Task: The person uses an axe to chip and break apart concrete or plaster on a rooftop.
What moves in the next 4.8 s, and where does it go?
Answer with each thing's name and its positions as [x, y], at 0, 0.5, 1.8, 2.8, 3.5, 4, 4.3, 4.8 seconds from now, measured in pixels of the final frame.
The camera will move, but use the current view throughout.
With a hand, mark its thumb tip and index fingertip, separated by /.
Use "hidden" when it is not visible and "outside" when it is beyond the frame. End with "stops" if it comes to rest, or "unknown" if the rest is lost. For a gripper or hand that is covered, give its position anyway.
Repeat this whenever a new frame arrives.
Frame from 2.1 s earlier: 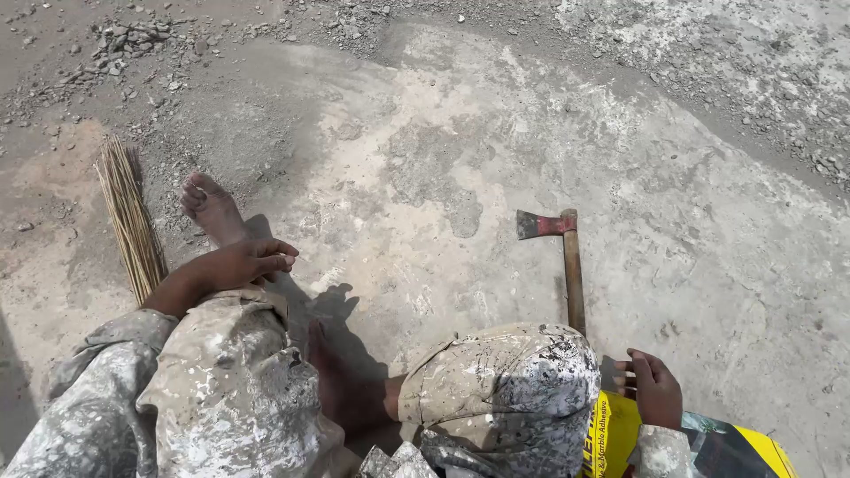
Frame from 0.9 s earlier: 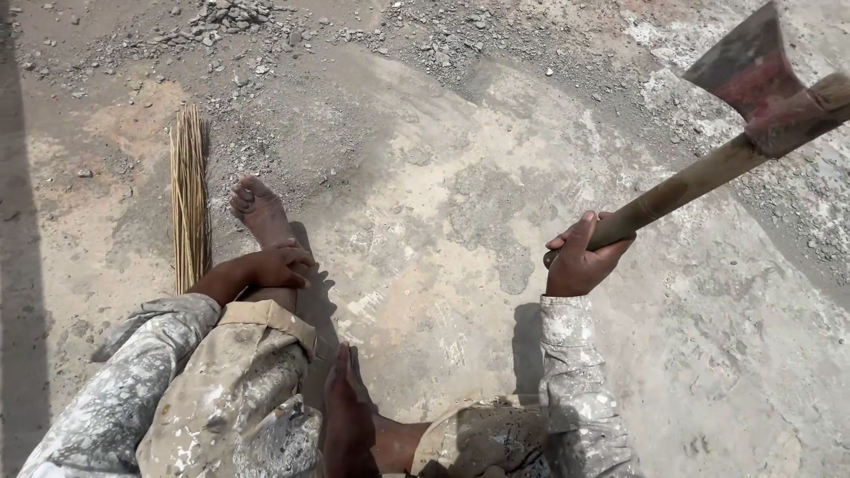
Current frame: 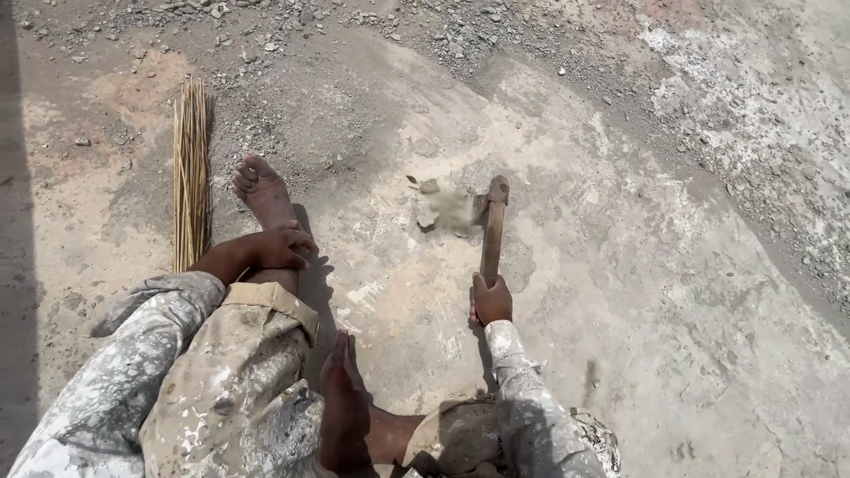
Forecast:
wooden-handled axe: [494, 232] [791, 211] [719, 121] [849, 180] [845, 180] [557, 218] [812, 196] [562, 224]
left hand: [306, 270]/[315, 251] [304, 270]/[313, 250] [300, 263]/[312, 243] [303, 267]/[314, 246] [301, 264]/[313, 244] [300, 253]/[310, 235] stops
right hand: [478, 268]/[485, 277] [737, 181]/[722, 179] [655, 198]/[637, 214] [774, 174]/[712, 176] [756, 194]/[719, 205] [537, 266]/[532, 287] [688, 237]/[658, 244] [523, 285]/[518, 304]

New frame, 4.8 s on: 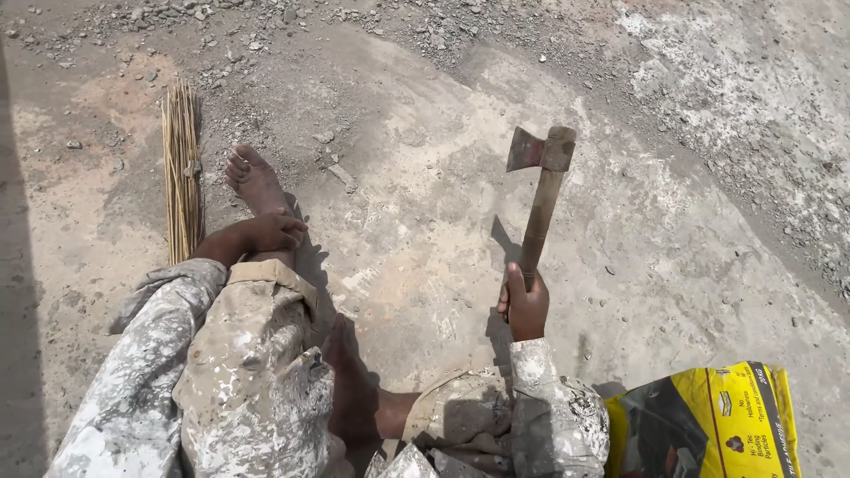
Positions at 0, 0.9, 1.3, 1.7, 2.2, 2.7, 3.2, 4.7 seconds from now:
wooden-handled axe: [542, 206] [709, 210] [594, 201] [536, 230] [616, 200] [652, 177] [531, 243] [583, 227]
right hand: [507, 266]/[504, 285] [601, 246]/[583, 256] [564, 257]/[545, 269] [503, 267]/[496, 285] [554, 243]/[540, 259] [591, 244]/[587, 243] [515, 269]/[512, 286] [557, 261]/[542, 281]

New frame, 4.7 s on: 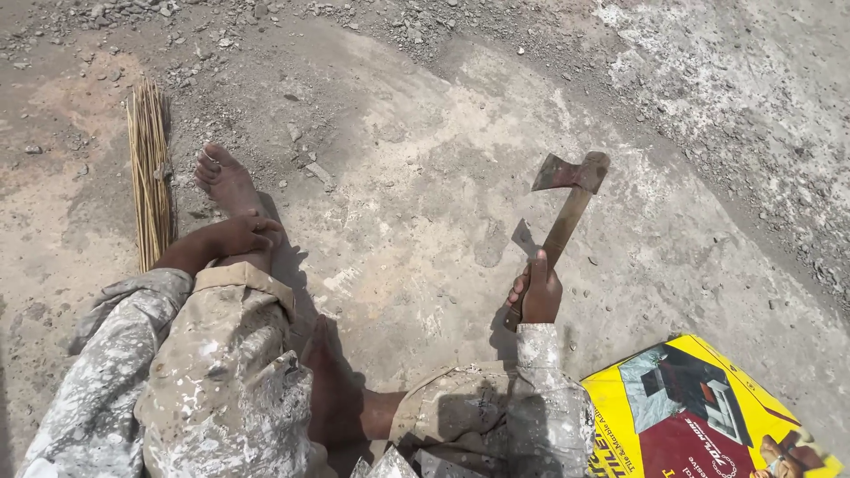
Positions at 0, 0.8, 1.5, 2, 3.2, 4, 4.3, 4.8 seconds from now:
wooden-handled axe: [567, 219] [649, 204] [619, 207] [521, 256] [524, 249] [550, 239] [568, 231] [580, 223]
right hand: [542, 253]/[528, 274] [601, 250]/[574, 264] [580, 265]/[552, 277] [507, 283]/[494, 310] [507, 275]/[498, 302] [522, 276]/[513, 302] [544, 262]/[527, 282] [549, 256]/[529, 274]

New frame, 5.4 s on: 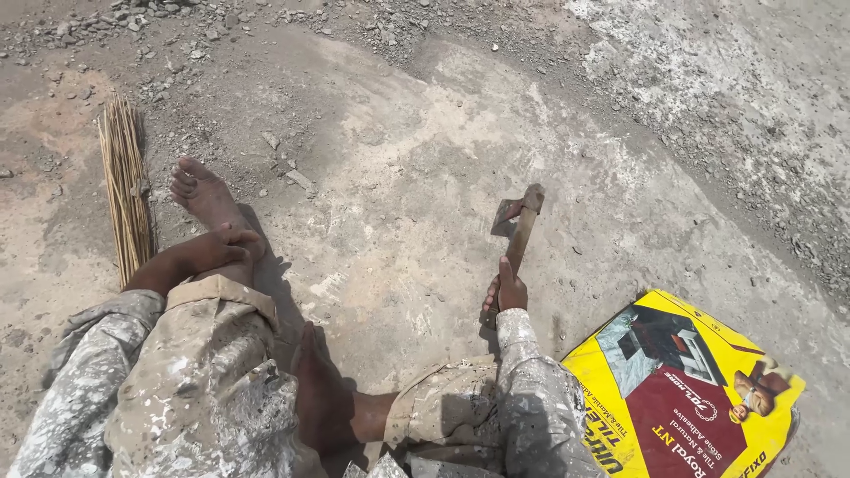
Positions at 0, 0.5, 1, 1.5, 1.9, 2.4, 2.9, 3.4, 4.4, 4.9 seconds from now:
wooden-handled axe: [521, 235] [502, 213] [500, 224] [498, 221] [596, 105] [476, 134] [452, 173] [445, 133] [448, 138] [476, 136]
left hand: [245, 256]/[259, 239] [241, 259]/[256, 243] [237, 262]/[251, 245] [241, 262]/[254, 242] [246, 270]/[259, 249] [240, 278]/[256, 260] [241, 279]/[254, 267] [244, 282]/[257, 271] [248, 278]/[263, 267] [242, 288]/[258, 275]
right hand: [511, 256]/[500, 279] [496, 234]/[486, 258] [494, 242]/[486, 268] [487, 243]/[482, 269] [563, 155]/[542, 170] [473, 176]/[468, 201] [458, 201]/[466, 225] [446, 180]/[455, 195] [454, 179]/[464, 210] [479, 177]/[482, 207]

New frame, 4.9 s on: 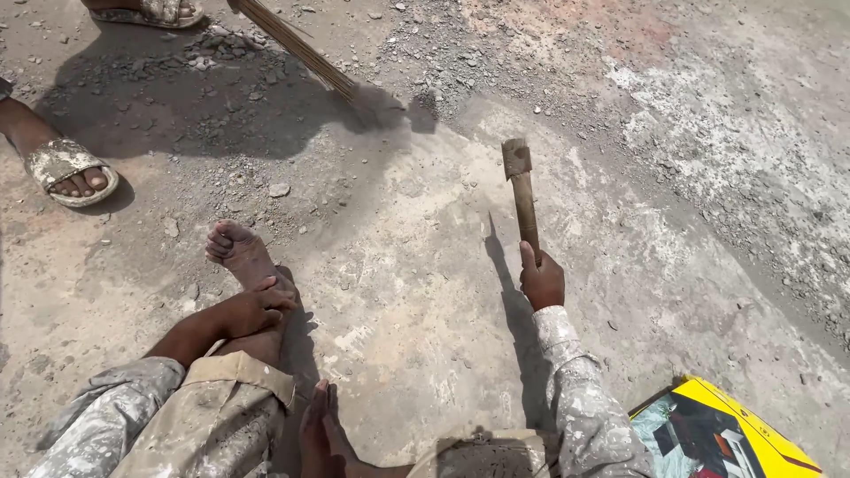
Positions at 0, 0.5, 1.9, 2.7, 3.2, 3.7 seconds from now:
wooden-handled axe: [523, 202] [509, 198] [466, 170] [589, 297] [677, 320] [688, 430]
left hand: [278, 320]/[294, 309] [275, 315]/[291, 305] [283, 304]/[297, 299] [286, 294]/[300, 290] [292, 290]/[298, 285] [392, 272]/[403, 265]
right hand: [523, 242]/[522, 270] [518, 234]/[520, 258] [458, 195]/[452, 222] [556, 334]/[551, 347] [625, 344]/[635, 343] [635, 462]/[651, 457]

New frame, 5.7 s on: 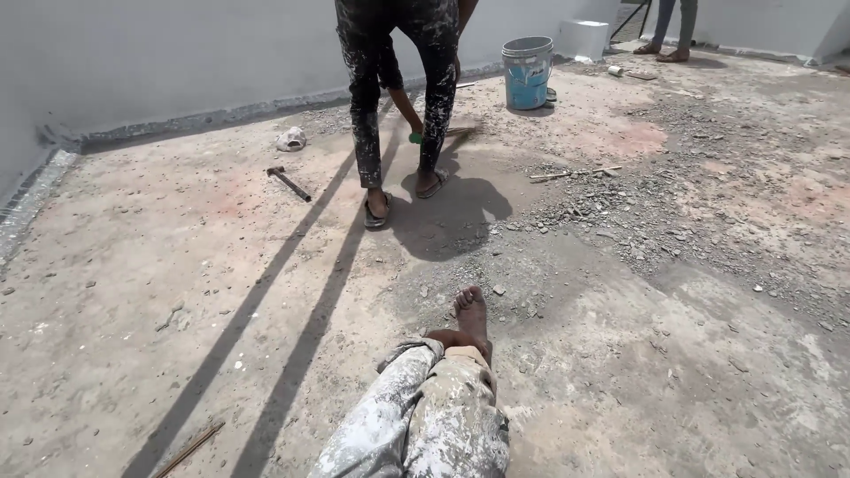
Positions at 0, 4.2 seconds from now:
left hand: [493, 362]/[499, 364] [259, 465]/[239, 452]

